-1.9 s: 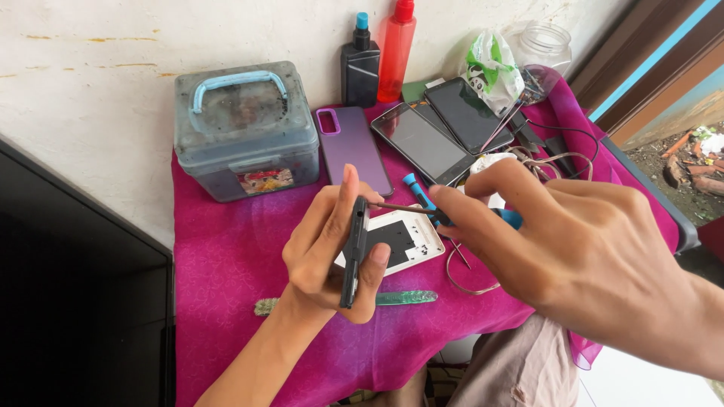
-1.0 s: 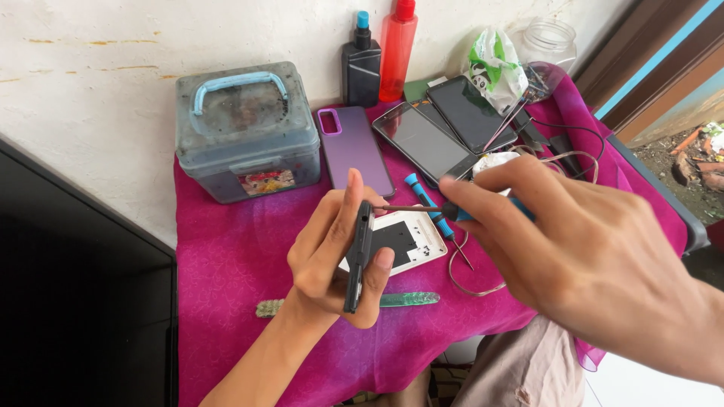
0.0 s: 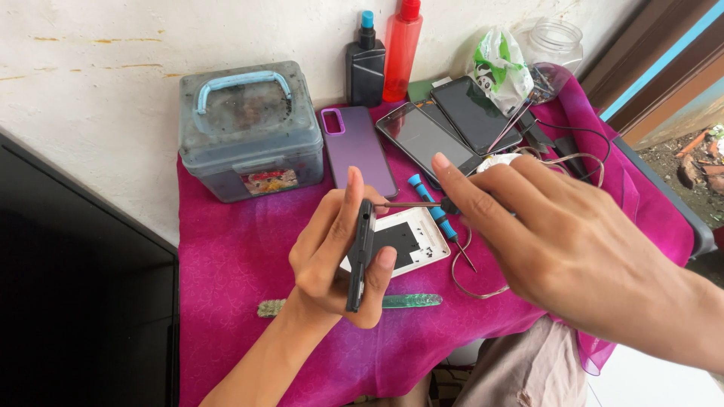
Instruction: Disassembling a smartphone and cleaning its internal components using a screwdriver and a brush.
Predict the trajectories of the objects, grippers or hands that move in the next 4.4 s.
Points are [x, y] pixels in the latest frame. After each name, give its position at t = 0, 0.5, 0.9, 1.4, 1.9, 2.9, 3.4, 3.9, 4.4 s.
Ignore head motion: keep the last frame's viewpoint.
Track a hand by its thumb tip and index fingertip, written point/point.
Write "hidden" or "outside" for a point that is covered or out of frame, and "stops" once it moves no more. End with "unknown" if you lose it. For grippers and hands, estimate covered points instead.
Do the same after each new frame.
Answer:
black Mi smartphone: [361, 254] [357, 250] [360, 250] [369, 259] [363, 248] [363, 274] [369, 268] [371, 271] [345, 297]
blue precision screwdriver: [475, 205] [473, 194] [474, 197] [431, 192] [421, 187] [447, 187] [427, 174] [422, 175] [439, 214]
phone motherboard cover plate: hidden hidden hidden hidden hidden [368, 217] [370, 214] [372, 217] [375, 234]
left hand: [385, 250]/[353, 177] [383, 245]/[348, 173] [386, 244]/[353, 173] [393, 255]/[362, 186] [390, 250]/[364, 178] [378, 187]/[412, 203] [390, 192]/[407, 217] [388, 194]/[409, 229] [369, 174]/[435, 241]
right hand: [482, 208]/[440, 162] [474, 207]/[442, 153] [475, 205]/[460, 173] [378, 229]/[386, 210] [384, 204]/[382, 188] [415, 201]/[426, 201] [394, 187]/[400, 189] [399, 185]/[395, 185] [434, 226]/[417, 208]

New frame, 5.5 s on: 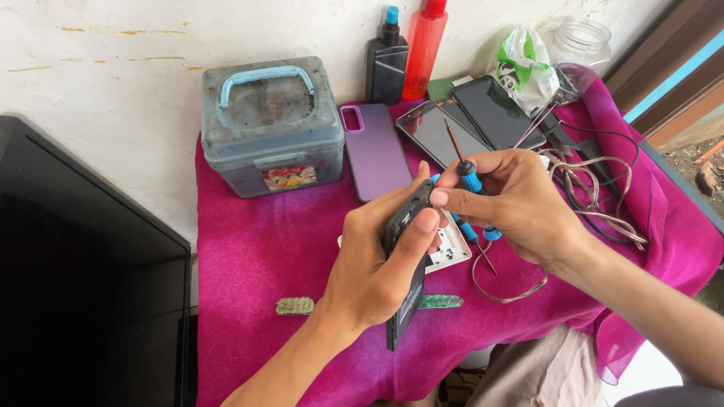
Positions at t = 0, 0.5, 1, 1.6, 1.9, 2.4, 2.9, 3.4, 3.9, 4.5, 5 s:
black Mi smartphone: [407, 266] [406, 256] [406, 247] [374, 293] [392, 282] [380, 273] [386, 274] [383, 280] [378, 293] [382, 288] [384, 286]
blue precision screwdriver: [471, 181] [461, 174] [451, 170] [462, 205] [500, 186] [489, 208] [486, 212] [491, 211] [498, 197] [492, 200] [507, 208]
left hand: [432, 214]/[449, 190] [434, 215]/[453, 183] [439, 223]/[427, 154] [372, 158]/[449, 233] [387, 166]/[445, 185] [422, 189]/[422, 161] [416, 182]/[417, 239] [422, 187]/[421, 242] [426, 194]/[446, 203] [417, 189]/[419, 248] [418, 188]/[418, 247]
right hand: [431, 195]/[438, 198] [428, 188]/[431, 196] [430, 182]/[429, 190] [460, 217]/[439, 206] [500, 199]/[461, 176] [494, 222]/[470, 186] [491, 226]/[466, 191] [503, 216]/[489, 229] [492, 222]/[490, 158] [501, 210]/[495, 194] [500, 222]/[492, 196]

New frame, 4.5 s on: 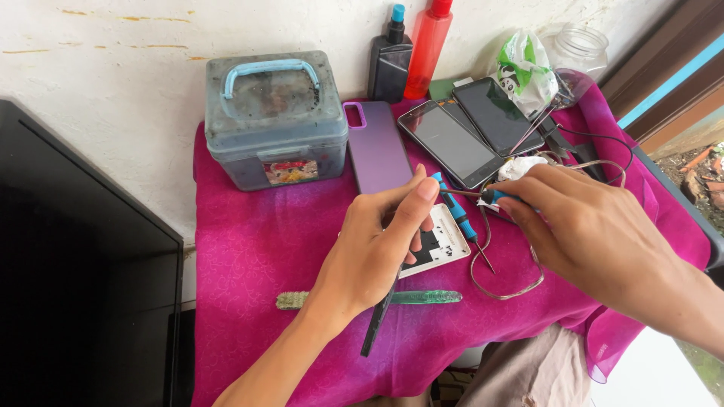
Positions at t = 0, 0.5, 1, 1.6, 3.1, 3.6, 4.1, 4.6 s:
black Mi smartphone: [390, 280] [392, 278] [392, 262] [385, 259] [408, 256] [408, 260] [412, 260] [413, 263]
blue precision screwdriver: [498, 197] [512, 205] [515, 239] [493, 232] [445, 208] [450, 211] [459, 201] [452, 218]
left hand: [428, 182]/[427, 242] [430, 181]/[426, 241] [413, 165]/[419, 221] [401, 157]/[413, 218] [379, 168]/[429, 197] [376, 168]/[444, 212] [382, 167]/[451, 223] [383, 172]/[424, 217]
right hand: [507, 207]/[500, 192] [505, 218]/[497, 193] [502, 245]/[476, 229] [466, 236]/[444, 228] [418, 224]/[413, 190] [421, 229]/[414, 194] [431, 234]/[419, 185] [430, 233]/[415, 186]

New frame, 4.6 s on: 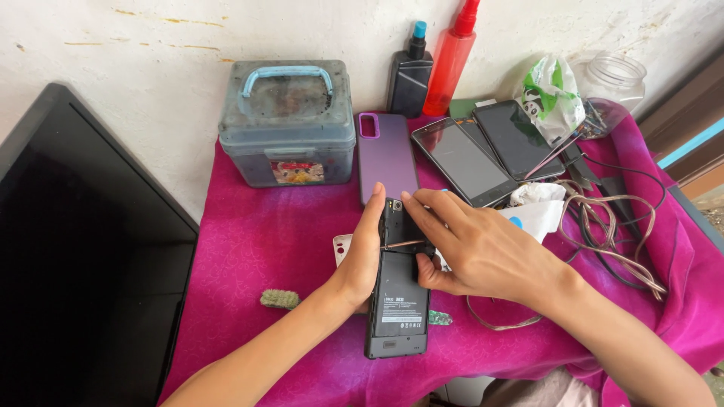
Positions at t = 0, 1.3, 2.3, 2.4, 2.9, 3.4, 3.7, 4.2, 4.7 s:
blue precision screwdriver: [443, 236] [462, 212] [446, 219] [446, 230] [444, 249] [449, 242] [454, 234] [443, 243] [448, 235]
phone motherboard cover plate: [405, 226] [417, 240] [406, 228] [407, 229] [409, 230] stops
left hand: [381, 183]/[417, 233] [403, 188]/[450, 258] [378, 184]/[433, 237] [372, 185]/[435, 232] [382, 186]/[409, 241] [387, 182]/[420, 243] [385, 183]/[441, 237] [388, 187]/[408, 242] [384, 190]/[418, 243]
right hand: [420, 250]/[408, 200] [425, 272]/[442, 226] [420, 255]/[418, 199] [423, 252]/[422, 212] [426, 254]/[437, 241] [423, 264]/[437, 236] [420, 265]/[427, 221] [424, 261]/[407, 207] [436, 263]/[413, 205]

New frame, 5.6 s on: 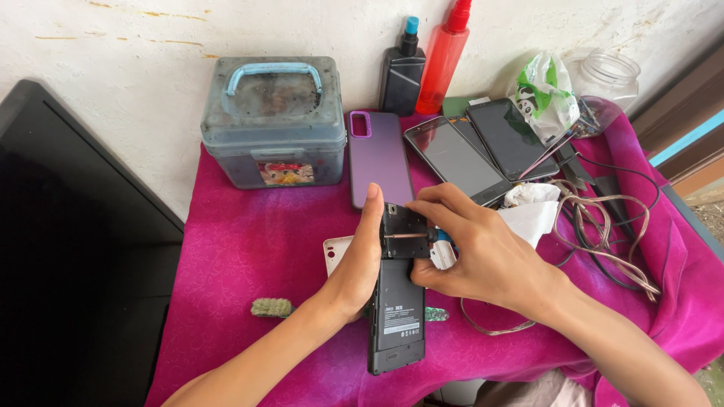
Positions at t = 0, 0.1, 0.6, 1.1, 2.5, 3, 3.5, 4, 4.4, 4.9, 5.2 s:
black Mi smartphone: [399, 288] [399, 289] [397, 287] [398, 294] [380, 267] [376, 252] [354, 235] [337, 221] [343, 225] [343, 229] [348, 234]
blue precision screwdriver: [439, 234] [438, 237] [437, 240] [446, 227] [484, 186] [462, 180] [465, 175] [479, 185] [501, 206] [492, 205] [492, 205]
phone motherboard cover plate: [405, 232] [404, 232] [405, 232] [431, 228] [446, 160] [423, 173] [423, 167] [413, 170] stops
left hand: [374, 186]/[417, 241] [373, 185]/[410, 243] [377, 183]/[410, 243] [375, 184]/[442, 250] [343, 164]/[420, 181] [336, 157]/[414, 172] [291, 141]/[386, 147] [266, 138]/[358, 135] [274, 138]/[370, 140] [274, 140]/[369, 149] [283, 142]/[381, 151]
right hand: [424, 260]/[407, 204] [423, 259]/[407, 203] [422, 258]/[405, 205] [429, 242]/[418, 212] [446, 191]/[453, 190] [432, 193]/[426, 162] [435, 177]/[441, 143] [465, 168]/[467, 141] [483, 190]/[489, 174] [585, 176]/[537, 148] [578, 161]/[544, 151]

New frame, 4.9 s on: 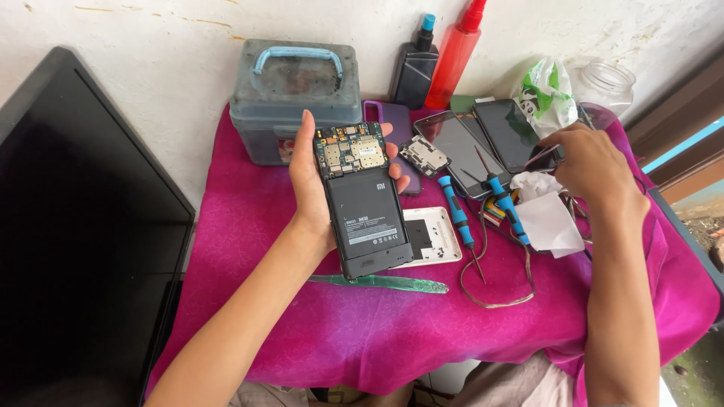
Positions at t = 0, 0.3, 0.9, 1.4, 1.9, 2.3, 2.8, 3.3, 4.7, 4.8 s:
black Mi smartphone: [362, 200] [366, 205] [382, 219] [386, 220] [362, 198] [363, 197] [381, 215] [387, 227] [382, 238] [381, 239]
pink tweezers: [551, 149] [552, 154] [488, 149] [475, 179] [492, 234] [481, 252] [470, 189] [447, 184] [431, 163] [431, 162]
left hand: [306, 113]/[390, 128] [315, 115]/[401, 132] [351, 121]/[419, 149] [350, 123]/[426, 145] [294, 108]/[386, 114] [292, 110]/[381, 114] [347, 115]/[425, 129] [373, 129]/[436, 148] [395, 134]/[423, 219] [397, 134]/[420, 217]
right hand: [582, 174]/[539, 147] [576, 160]/[545, 149] [470, 162]/[460, 154] [453, 196]/[454, 182] [466, 242]/[465, 235] [451, 255]/[452, 246] [454, 205]/[454, 191] [433, 205]/[426, 193] [423, 183]/[411, 198] [424, 184]/[412, 196]

